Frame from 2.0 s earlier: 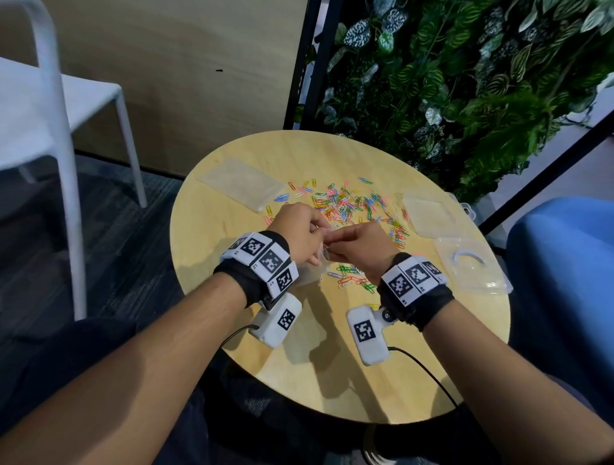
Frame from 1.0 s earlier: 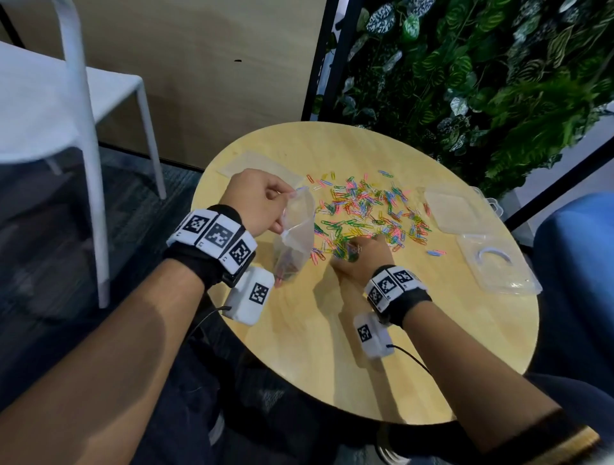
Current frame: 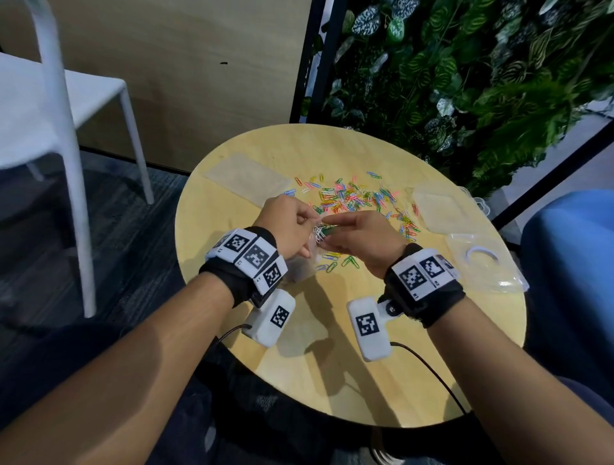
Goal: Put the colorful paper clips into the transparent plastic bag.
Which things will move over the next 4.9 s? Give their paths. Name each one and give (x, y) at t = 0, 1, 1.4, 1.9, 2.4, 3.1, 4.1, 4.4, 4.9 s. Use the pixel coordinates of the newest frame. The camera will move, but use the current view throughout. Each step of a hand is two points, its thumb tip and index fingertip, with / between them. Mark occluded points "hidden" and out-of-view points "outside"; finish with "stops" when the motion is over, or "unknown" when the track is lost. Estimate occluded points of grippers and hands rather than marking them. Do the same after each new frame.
transparent zip bag with clips: (304, 263) (213, 215) (248, 223) (282, 233) (278, 249) (276, 241) (315, 242) (314, 248) (304, 252)
left hand: (317, 218)/(319, 220) (213, 168)/(221, 170) (244, 193)/(252, 200) (278, 205)/(286, 210) (286, 205)/(292, 209) (279, 199)/(286, 202) (316, 216)/(321, 223) (304, 215)/(317, 224) (307, 210)/(313, 214)
right hand: (329, 240)/(324, 228) (276, 248)/(268, 227) (306, 247)/(297, 244) (343, 204)/(338, 202) (298, 228)/(291, 222) (320, 218)/(297, 211) (366, 226)/(366, 225) (325, 205)/(326, 205) (320, 232)/(319, 230)

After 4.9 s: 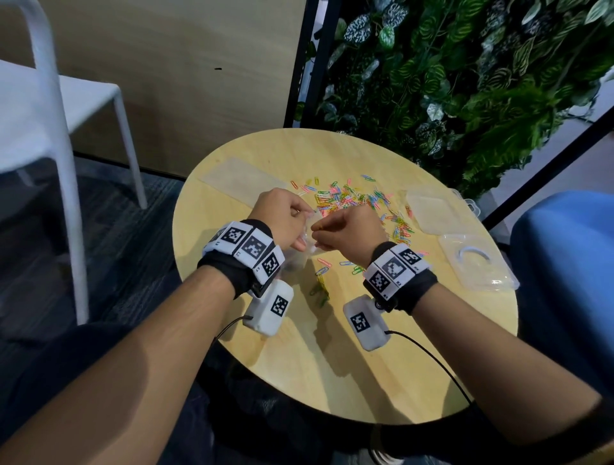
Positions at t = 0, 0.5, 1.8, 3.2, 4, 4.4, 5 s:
transparent zip bag with clips: (303, 253) (284, 234) (314, 244) (315, 243) (322, 244) (297, 256) (236, 214)
left hand: (306, 212)/(312, 216) (278, 195)/(287, 199) (311, 219)/(317, 223) (308, 217)/(318, 221) (319, 219)/(326, 222) (305, 215)/(310, 219) (229, 180)/(237, 182)
right hand: (318, 234)/(317, 232) (326, 269)/(308, 271) (354, 234)/(345, 227) (362, 239)/(390, 225) (365, 216)/(358, 214) (316, 239)/(308, 232) (277, 191)/(296, 180)

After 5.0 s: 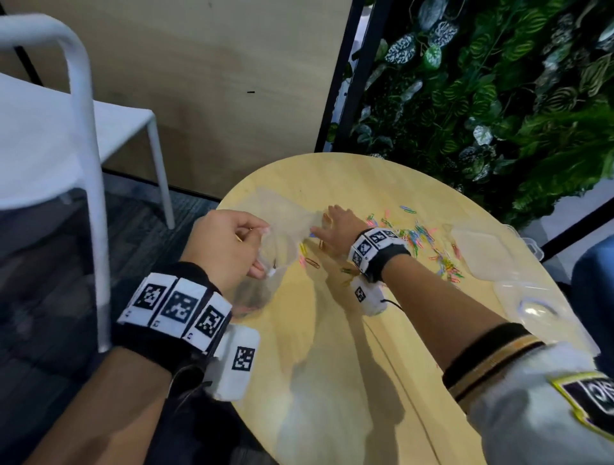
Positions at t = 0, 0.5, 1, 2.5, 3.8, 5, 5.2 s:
transparent zip bag with clips: (267, 267) (278, 270) (287, 271) (273, 277) (380, 324) (352, 299) (352, 296)
left hand: (260, 228)/(269, 230) (268, 229)/(280, 231) (280, 235)/(290, 238) (252, 232)/(263, 233) (392, 277)/(397, 280) (348, 255)/(358, 259) (343, 252)/(353, 256)
right hand: (310, 228)/(329, 213) (321, 249)/(319, 249) (366, 269)/(371, 271) (297, 270)/(301, 245) (406, 294)/(389, 287) (386, 307)/(421, 293) (384, 280)/(402, 261)

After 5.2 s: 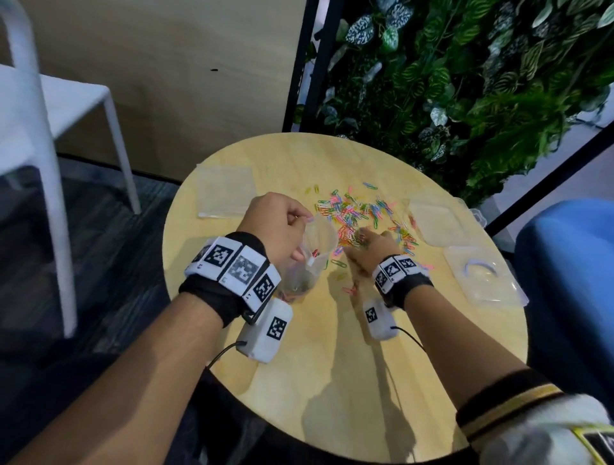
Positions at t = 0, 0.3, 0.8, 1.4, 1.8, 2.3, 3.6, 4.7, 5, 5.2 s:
transparent zip bag with clips: (311, 256) (320, 255) (331, 257) (314, 268) (294, 250) (296, 249) (319, 265) (311, 249) (318, 249) (332, 253)
left hand: (302, 215)/(311, 219) (313, 215)/(324, 220) (326, 223)/(335, 228) (320, 222)/(327, 224) (283, 206)/(292, 209) (286, 205)/(296, 207) (325, 225)/(331, 227) (312, 212)/(311, 221) (316, 215)/(320, 224) (327, 220)/(334, 230)
right hand: (346, 248)/(363, 232) (372, 247)/(366, 250) (367, 237)/(358, 236) (343, 241)/(325, 237) (314, 368)/(294, 330) (335, 253)/(325, 231) (333, 249)/(332, 234) (392, 243)/(389, 246) (408, 242)/(405, 240) (403, 223)/(396, 219)

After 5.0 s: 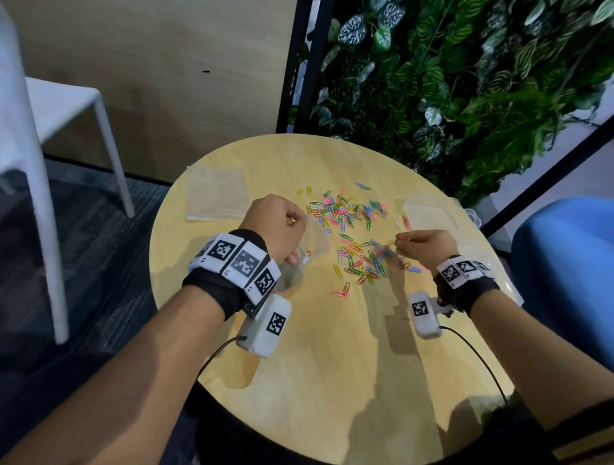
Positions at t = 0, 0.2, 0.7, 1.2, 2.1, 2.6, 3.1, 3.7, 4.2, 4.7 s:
transparent zip bag with clips: (305, 252) (320, 255) (318, 272) (305, 259) (317, 258) (319, 271) (321, 270) (308, 246) (308, 247) (314, 249)
left hand: (303, 217)/(308, 226) (314, 222)/(321, 232) (327, 225)/(331, 235) (301, 215)/(310, 224) (312, 219)/(321, 229) (330, 228)/(330, 242) (329, 225)/(337, 233) (302, 204)/(313, 208) (300, 205)/(311, 210) (312, 212)/(320, 217)
right hand: (400, 243)/(397, 241) (393, 225)/(386, 220) (345, 246)/(339, 244) (395, 255)/(405, 243) (385, 236)/(382, 231) (337, 255)/(328, 246) (338, 247)/(328, 244) (369, 214)/(384, 210) (358, 221)/(365, 223) (372, 229)/(372, 229)

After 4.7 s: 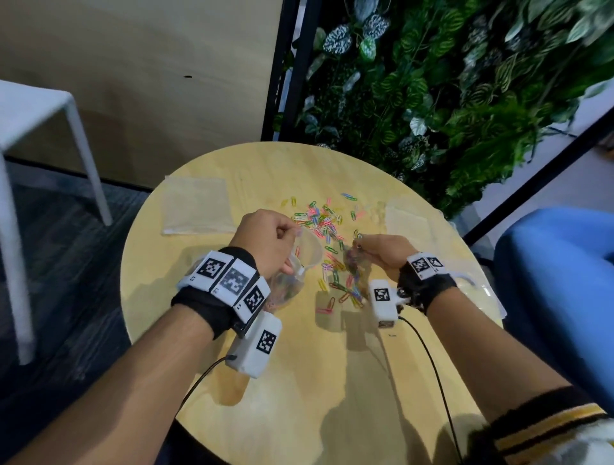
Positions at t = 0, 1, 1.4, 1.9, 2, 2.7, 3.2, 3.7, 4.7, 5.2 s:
transparent zip bag with clips: (296, 267) (320, 294) (288, 267) (302, 267) (308, 269) (316, 273) (317, 288) (272, 263) (294, 271) (309, 289)
left hand: (294, 228)/(302, 233) (331, 244)/(332, 254) (287, 219)/(296, 221) (304, 226)/(311, 231) (310, 229)/(317, 234) (319, 238)/(326, 240) (327, 248)/(332, 252) (268, 214)/(279, 218) (299, 233)/(304, 238) (321, 247)/(325, 253)
right hand: (357, 242)/(357, 241) (341, 272)/(323, 268) (348, 308)/(372, 282) (346, 274)/(343, 266) (356, 281)/(353, 278) (356, 249)/(344, 244) (333, 269)/(320, 264) (306, 350)/(290, 321) (361, 284)/(354, 284) (327, 272)/(313, 262)

